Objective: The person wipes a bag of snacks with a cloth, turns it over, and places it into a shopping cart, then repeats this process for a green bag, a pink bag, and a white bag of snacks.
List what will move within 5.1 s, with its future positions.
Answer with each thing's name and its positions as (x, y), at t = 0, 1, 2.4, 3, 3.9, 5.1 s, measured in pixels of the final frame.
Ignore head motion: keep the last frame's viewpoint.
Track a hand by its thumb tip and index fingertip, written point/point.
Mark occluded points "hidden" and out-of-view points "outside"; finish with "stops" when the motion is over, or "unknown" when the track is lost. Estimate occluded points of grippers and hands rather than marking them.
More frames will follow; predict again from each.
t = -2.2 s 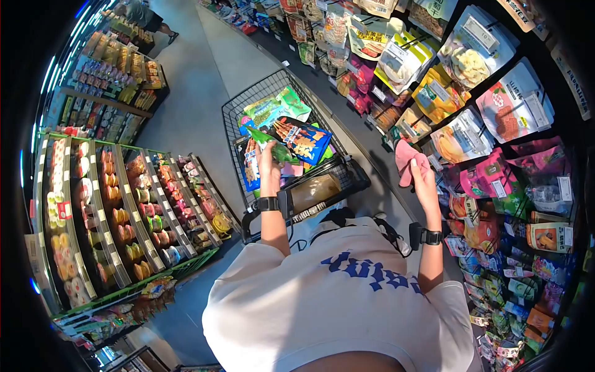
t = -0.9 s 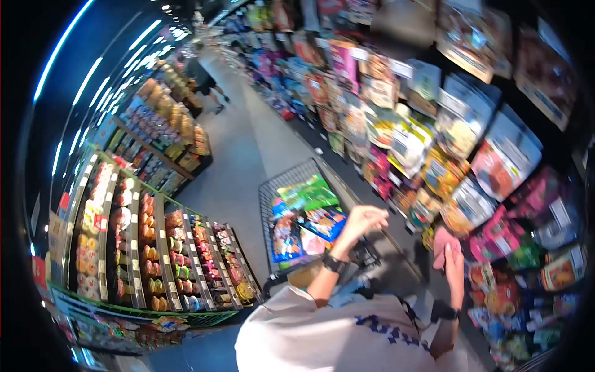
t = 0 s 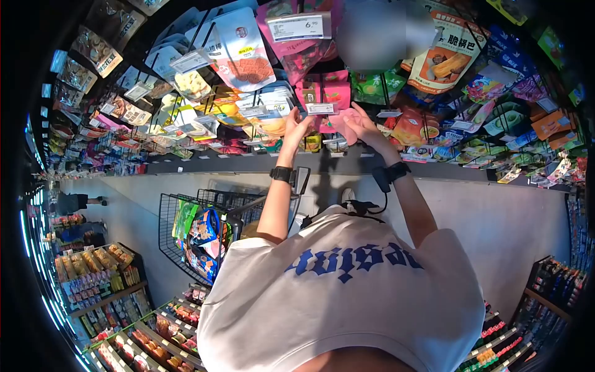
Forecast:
pink cloth with dark edge: (348, 125) (303, 152) (220, 152) (218, 180) (206, 190) (212, 179)
pink snack bag: (324, 100) (277, 166) (230, 173) (191, 166) (195, 161) (211, 170)
left hand: (312, 114)/(297, 107) (264, 163)/(269, 153) (210, 175)/(217, 159) (169, 174)/(172, 158) (169, 172)/(182, 155) (181, 177)/(194, 159)
right hand: (347, 118)/(354, 103) (303, 138)/(299, 141) (221, 158)/(203, 134) (237, 196)/(208, 177) (228, 199)/(191, 183) (225, 191)/(202, 170)

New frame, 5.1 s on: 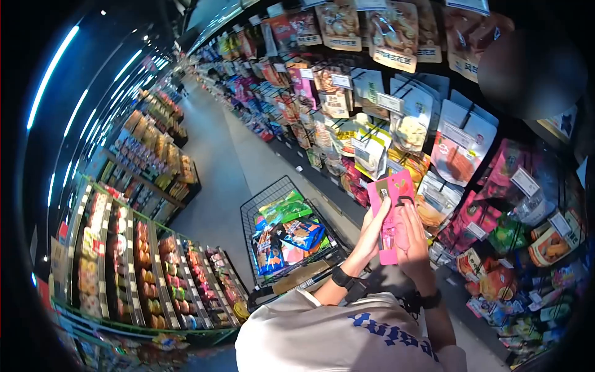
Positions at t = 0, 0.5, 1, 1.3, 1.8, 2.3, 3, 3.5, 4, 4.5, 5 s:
pink cloth with dark edge: (403, 223) (395, 233) (430, 240) (432, 236) (402, 235) (391, 239) (420, 212) (424, 212) (431, 206) (423, 213) (424, 218)
pink snack bag: (390, 212) (366, 204) (399, 197) (378, 199) (369, 197) (379, 198) (408, 222) (406, 231) (400, 232) (400, 223) (401, 215)
left hand: (384, 200)/(395, 195) (351, 194)/(370, 186) (385, 212)/(366, 193) (362, 205)/(374, 196) (345, 198)/(364, 186) (356, 201)/(373, 193) (401, 216)/(408, 202) (410, 231)/(410, 208) (409, 237)/(410, 212) (405, 230)/(399, 199) (407, 227)/(404, 204)
right hand: (403, 239)/(404, 211) (386, 246)/(400, 214) (423, 233)/(423, 223) (421, 233)/(418, 228) (399, 248)/(402, 225) (385, 257)/(384, 231) (416, 227)/(418, 200) (417, 223)/(421, 192) (424, 212)/(425, 188) (407, 231)/(409, 207) (416, 229)/(418, 206)

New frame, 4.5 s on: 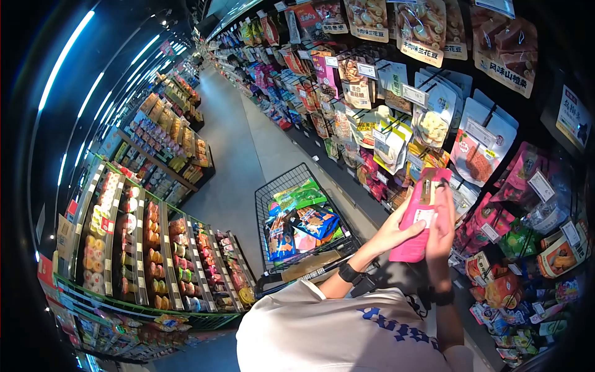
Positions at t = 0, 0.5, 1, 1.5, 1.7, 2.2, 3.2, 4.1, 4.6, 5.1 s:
pink cloth with dark edge: (443, 206) (443, 211) (402, 238) (447, 225) (441, 233) (435, 224) (308, 233) (343, 234) (422, 257) (473, 278)
pink snack bag: (419, 215) (421, 206) (383, 179) (383, 186) (386, 189) (394, 199) (316, 228) (297, 240) (287, 230) (289, 232)
left hand: (424, 223)/(419, 191) (426, 219)/(424, 197) (391, 191)/(395, 182) (379, 194)/(387, 184) (381, 196)/(389, 187) (403, 214)/(374, 192) (281, 214)/(292, 208) (294, 241)/(290, 233) (294, 218)/(291, 214) (406, 230)/(407, 225)
right hand: (426, 224)/(429, 200) (434, 222)/(438, 199) (406, 254)/(402, 225) (459, 220)/(452, 224) (447, 224)/(443, 219) (427, 227)/(428, 212) (315, 243)/(305, 229) (345, 241)/(343, 233) (418, 265)/(417, 255) (472, 284)/(470, 274)

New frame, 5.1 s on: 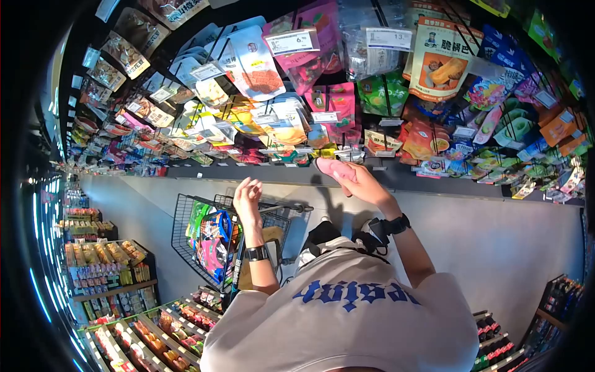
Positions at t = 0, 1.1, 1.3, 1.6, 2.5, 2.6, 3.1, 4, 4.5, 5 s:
pink cloth with dark edge: (337, 170) (295, 124) (291, 129) (292, 152) hidden hidden hidden hidden (275, 197) (277, 208)
white snack bag with mango picture: (283, 121) (282, 134) (281, 146) (282, 160) (368, 182) (368, 183) (325, 178) (312, 174) (289, 199) (267, 196)
left hand: (247, 184)/(248, 179) (268, 133)/(272, 134) (263, 137)/(269, 137) (265, 148)/(272, 150) (359, 237)/(363, 205) (361, 242)/(359, 203) (295, 233)/(273, 197) (258, 232)/(251, 182) (268, 212)/(284, 188) (251, 214)/(265, 188)
right hand: (337, 177)/(331, 169) (291, 121)/(292, 121) (291, 125)/(290, 125) (297, 147)/(295, 146) (389, 207)/(366, 195) (390, 217)/(371, 198) (339, 221)/(329, 207) (301, 206)/(305, 189) (269, 219)/(268, 179) (274, 223)/(276, 188)

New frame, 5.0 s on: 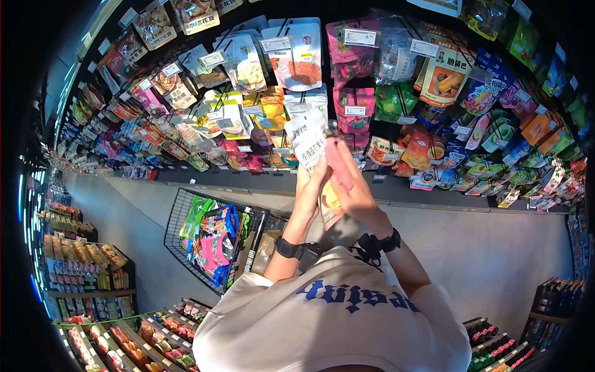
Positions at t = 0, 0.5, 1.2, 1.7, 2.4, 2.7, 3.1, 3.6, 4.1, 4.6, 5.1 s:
pink cloth with dark edge: (338, 163) (373, 171) (368, 154) (371, 148) (317, 186) (356, 166) (352, 175) (324, 188) (375, 180) (383, 170) (322, 182)
white snack bag with mango picture: (316, 163) (337, 149) (341, 167) (350, 178) (297, 137) (310, 150) (322, 154) (307, 144) (319, 159) (333, 147) (245, 164)
left hand: (323, 158)/(326, 145) (325, 160)/(305, 141) (347, 184)/(344, 157) (354, 190)/(352, 160) (283, 154)/(303, 143) (293, 153)/(308, 141) (332, 163)/(311, 141) (307, 159)/(323, 155) (320, 161)/(319, 153) (333, 182)/(337, 169) (235, 195)/(239, 188)
right hand: (334, 177)/(340, 144) (357, 177)/(353, 161) (361, 166)/(367, 137) (362, 161)/(360, 134) (321, 204)/(312, 176) (345, 170)/(343, 150) (340, 186)/(343, 158) (324, 205)/(322, 171) (359, 196)/(354, 171) (362, 170)/(361, 161) (320, 181)/(320, 174)

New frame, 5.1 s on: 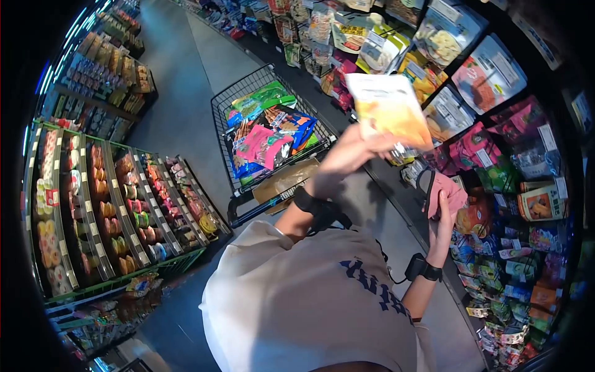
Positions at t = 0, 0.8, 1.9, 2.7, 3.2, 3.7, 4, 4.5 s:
pink cloth with dark edge: (443, 193) (422, 182) (469, 193) (528, 180) (519, 195) (493, 191) (492, 193) (499, 209)
white snack bag with mango picture: (389, 111) (249, 108) stops
pink snack bag with clear window: (519, 121) (519, 121) (519, 121) (519, 121) (505, 145) (462, 163) (461, 185) (479, 217)
left hand: (385, 138)/(388, 134) (284, 113)/(288, 110) (436, 128)/(436, 131) (516, 131)/(514, 127) (503, 144)/(503, 133) (463, 177)/(466, 155) (450, 206)/(469, 181) (457, 229)/(479, 209)
right hand: (444, 193)/(444, 185) (428, 180)/(424, 177) (468, 197)/(472, 187) (527, 181)/(533, 174) (513, 184)/(512, 180) (486, 186)/(500, 180) (478, 192)/(496, 184) (483, 223)/(511, 207)

